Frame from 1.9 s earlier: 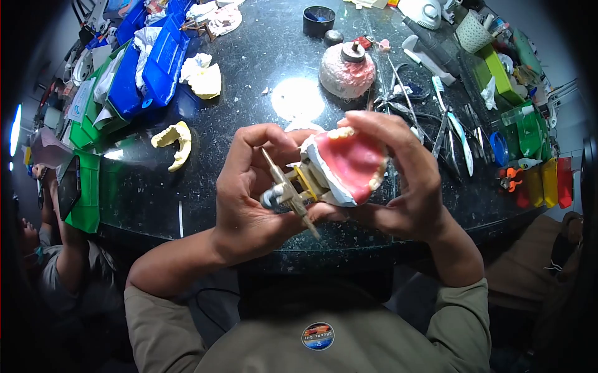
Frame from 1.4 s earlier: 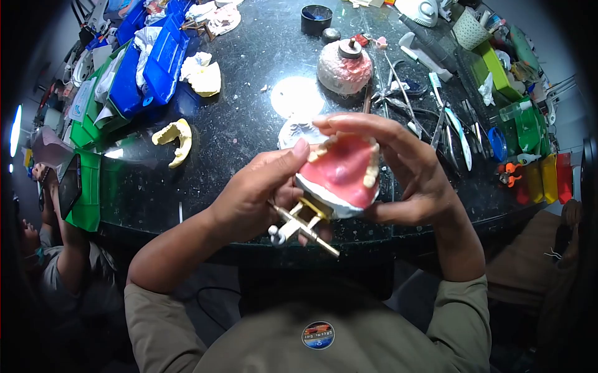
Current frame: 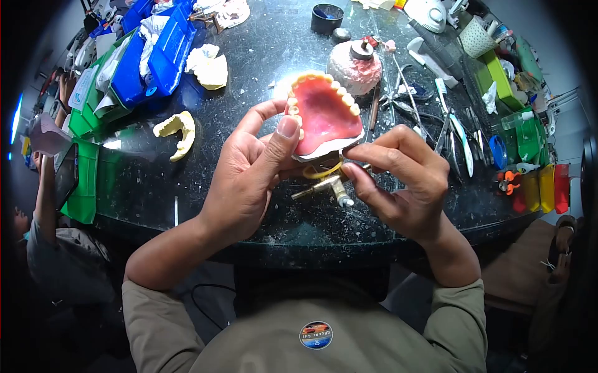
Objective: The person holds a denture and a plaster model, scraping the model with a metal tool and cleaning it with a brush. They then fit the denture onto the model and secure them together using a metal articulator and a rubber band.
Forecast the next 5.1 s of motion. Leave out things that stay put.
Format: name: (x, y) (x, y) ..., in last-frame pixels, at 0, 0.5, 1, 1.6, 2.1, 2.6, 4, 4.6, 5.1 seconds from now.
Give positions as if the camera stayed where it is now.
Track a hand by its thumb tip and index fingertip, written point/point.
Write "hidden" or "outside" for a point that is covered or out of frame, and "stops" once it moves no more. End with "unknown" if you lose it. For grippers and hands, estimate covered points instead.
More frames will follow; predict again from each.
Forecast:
pink wax denture: (322, 114) (322, 113) (302, 92) (290, 80) (297, 87) (271, 73) (279, 80) (254, 67) (277, 75)
metal articulator with mounted plaster cast: (327, 155) (325, 155) (313, 140) (307, 127) (314, 133) (300, 110) (305, 113) (286, 92) (293, 113)
yellow rubber band: (326, 172) (336, 169) (350, 154) (356, 141) (361, 138) (340, 140) (358, 157) (306, 167) (432, 76)
left hand: (287, 118)/(294, 105) (284, 116)/(299, 103) (247, 98)/(278, 77) (239, 107)/(264, 70) (259, 114)/(257, 68) (240, 95)/(248, 70) (258, 110)/(278, 91) (229, 92)/(247, 72) (236, 87)/(270, 79)
right hand: (349, 171)/(353, 153) (359, 172)/(364, 163) (386, 143)/(391, 139) (386, 138)/(389, 134) (392, 129)/(388, 130) (361, 155)/(368, 151) (367, 164)/(375, 157) (323, 200)/(324, 195) (445, 99)/(449, 81)

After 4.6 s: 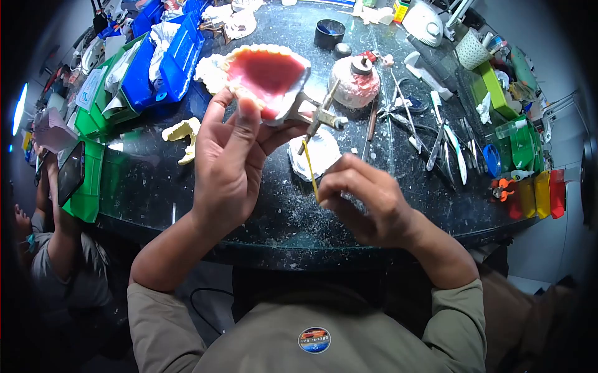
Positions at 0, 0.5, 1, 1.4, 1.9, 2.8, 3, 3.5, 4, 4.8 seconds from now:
pink wax denture: (266, 80) (285, 88) (332, 133) (334, 140) (333, 144) (335, 144) (334, 144) (335, 144) (330, 138) (330, 142)
metal articulator with mounted plaster cast: (294, 104) (299, 123) (328, 174) (329, 182) (326, 186) (328, 189) (327, 189) (327, 188) (324, 179) (324, 183)
yellow rubber band: (311, 172) (425, 90) (419, 88) stops
left hand: (245, 102)/(258, 84) (248, 97)/(279, 92) (292, 127)/(322, 138) (295, 123)/(326, 145) (296, 127)/(325, 158) (296, 131)/(323, 156) (295, 132)/(323, 156) (296, 129)/(325, 157) (297, 128)/(320, 154) (289, 121)/(322, 141)
right hand: (325, 203)/(326, 198) (438, 110)/(442, 94) (353, 186)/(360, 127) (357, 184)/(362, 136) (356, 183)/(362, 140) (356, 185)/(366, 140) (357, 185)/(367, 139) (355, 188)/(370, 140) (364, 176)/(380, 165) (359, 184)/(371, 141)

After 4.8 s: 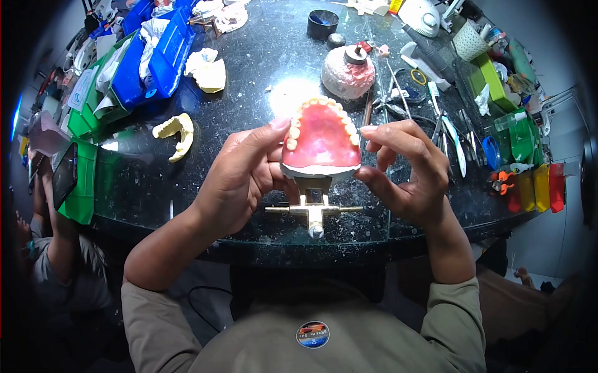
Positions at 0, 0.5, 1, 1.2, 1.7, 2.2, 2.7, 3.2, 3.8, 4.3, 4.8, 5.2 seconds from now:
pink wax denture: (322, 133) (322, 133) (321, 133) (322, 134) (324, 128) (327, 118) (325, 115) (323, 114) (309, 144) (309, 149) (309, 148) (312, 155)
metal articulator with mounted plaster cast: (317, 177) (317, 177) (318, 179) (319, 179) (322, 175) (323, 165) (323, 163) (320, 160) (306, 188) (303, 190) (304, 190) (302, 200)
left hand: (277, 113)/(314, 133) (270, 112)/(314, 130) (270, 115)/(313, 135) (268, 115)/(314, 132) (270, 117)/(309, 123) (277, 113)/(310, 119) (271, 108)/(319, 130) (271, 111)/(318, 131) (258, 118)/(321, 141) (271, 119)/(326, 139) (272, 120)/(323, 140) (266, 120)/(331, 143)
right hand: (354, 178)/(365, 131) (354, 178)/(364, 125) (355, 177)/(362, 128) (355, 177)/(363, 127) (357, 166)/(363, 120) (356, 156)/(361, 111) (353, 152)/(360, 107) (348, 151)/(351, 109) (338, 194)/(340, 140) (334, 196)/(335, 144) (335, 191)/(336, 145) (333, 208)/(333, 152)

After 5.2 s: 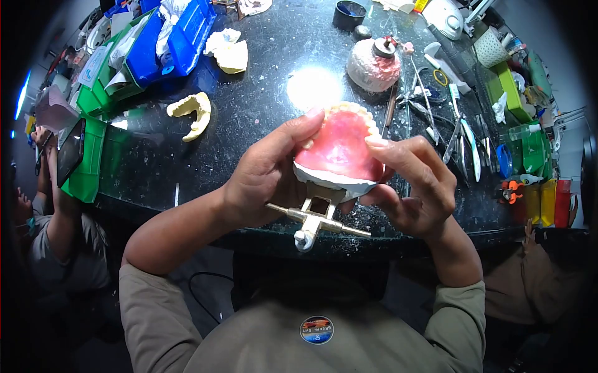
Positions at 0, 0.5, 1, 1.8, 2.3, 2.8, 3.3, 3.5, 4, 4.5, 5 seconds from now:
pink wax denture: (342, 143) (338, 139) (339, 138) (338, 136) (339, 133) (340, 130) (347, 129) (363, 140) (376, 145) (383, 140) (429, 108)
metal articulator with mounted plaster cast: (327, 188) (326, 187) (328, 185) (328, 183) (330, 181) (332, 175) (339, 175) (335, 159) (345, 149) (345, 144) (270, 73)
left hand: (294, 103)/(359, 133) (283, 99)/(354, 129) (287, 99)/(352, 133) (279, 96)/(353, 136) (292, 97)/(349, 118) (292, 91)/(347, 121) (301, 93)/(347, 115) (344, 143)/(351, 107) (373, 202)/(348, 103) (373, 194)/(345, 105) (213, 30)/(272, 45)
right hand: (359, 200)/(367, 141) (360, 193)/(366, 140) (362, 191)/(368, 138) (363, 189)/(369, 136) (364, 185)/(374, 133) (368, 181)/(379, 129) (373, 186)/(385, 123) (373, 188)/(395, 123) (357, 187)/(377, 143) (365, 178)/(378, 150) (459, 119)/(443, 87)

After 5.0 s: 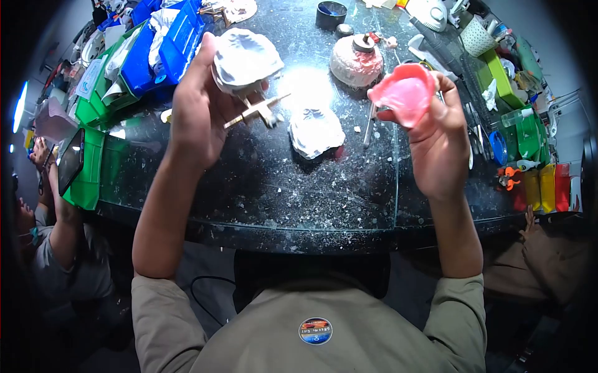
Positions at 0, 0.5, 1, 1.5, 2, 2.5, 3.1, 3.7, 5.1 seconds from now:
pink wax denture: (405, 94) (395, 105) (389, 107) (402, 105) (364, 130) (355, 137) (352, 138) (364, 145) (364, 145)
metal articulator with mounted plaster cast: (249, 75) (244, 99) stops
white plaster dental model: (316, 132) (316, 132) (316, 134) (334, 147) (333, 147) (329, 148) (328, 146) (317, 111) (335, 135)
thin metal scraping tool: (407, 82) (407, 82) (407, 82) (407, 82) (407, 82) (407, 82) (407, 82) (407, 82) (426, 174)
left hand: (197, 39)/(253, 49) (259, 80)/(240, 57) (310, 166)/(312, 99) (335, 195)/(338, 113) (339, 195)/(346, 113) (336, 191)/(345, 113) (338, 192)/(344, 110) (322, 156)/(314, 72) (343, 186)/(338, 96)
right hand: (437, 102)/(420, 74) (438, 96)/(391, 75) (429, 96)/(387, 76) (434, 95)/(403, 70) (356, 145)/(372, 96) (349, 150)/(361, 101) (350, 149)/(360, 102) (430, 94)/(432, 91) (369, 153)/(373, 130)

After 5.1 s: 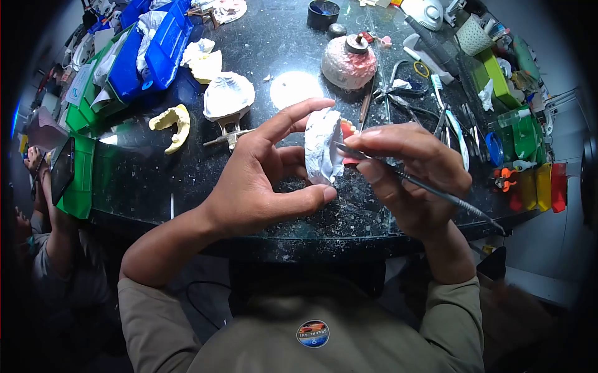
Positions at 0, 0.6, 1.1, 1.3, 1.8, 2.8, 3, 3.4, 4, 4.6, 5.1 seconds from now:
metal articulator with mounted plaster cast: (229, 107) (229, 107) (229, 107) (229, 107) (229, 107) (229, 107) (229, 107) (229, 107) (242, 106) (267, 108) (271, 100)
white plaster dental model: (324, 146) (325, 146) (325, 148) (324, 147) (324, 143) (319, 143) (317, 142) (333, 140) (343, 137) (336, 144) (335, 147)
thin metal scraping tool: (420, 185) (407, 206) (411, 207) (411, 207) (412, 201) (394, 169) (389, 170) (399, 170) (408, 166) (402, 167) (402, 168)
left hand: (333, 200)/(328, 102) (339, 196)/(325, 100) (338, 199)/(327, 100) (338, 196)/(326, 100) (337, 194)/(321, 93) (327, 185)/(300, 98) (325, 178)/(296, 101) (244, 132)/(262, 66) (215, 125)/(232, 95) (237, 133)/(245, 100) (245, 125)/(248, 96)
right hand: (361, 165)/(365, 142) (352, 169)/(354, 154) (354, 172)/(359, 155) (351, 171)/(354, 156) (353, 166)/(359, 152) (324, 196)/(340, 108) (323, 187)/(336, 114) (339, 175)/(344, 116) (354, 169)/(351, 110) (352, 176)/(345, 117) (353, 176)/(343, 120)

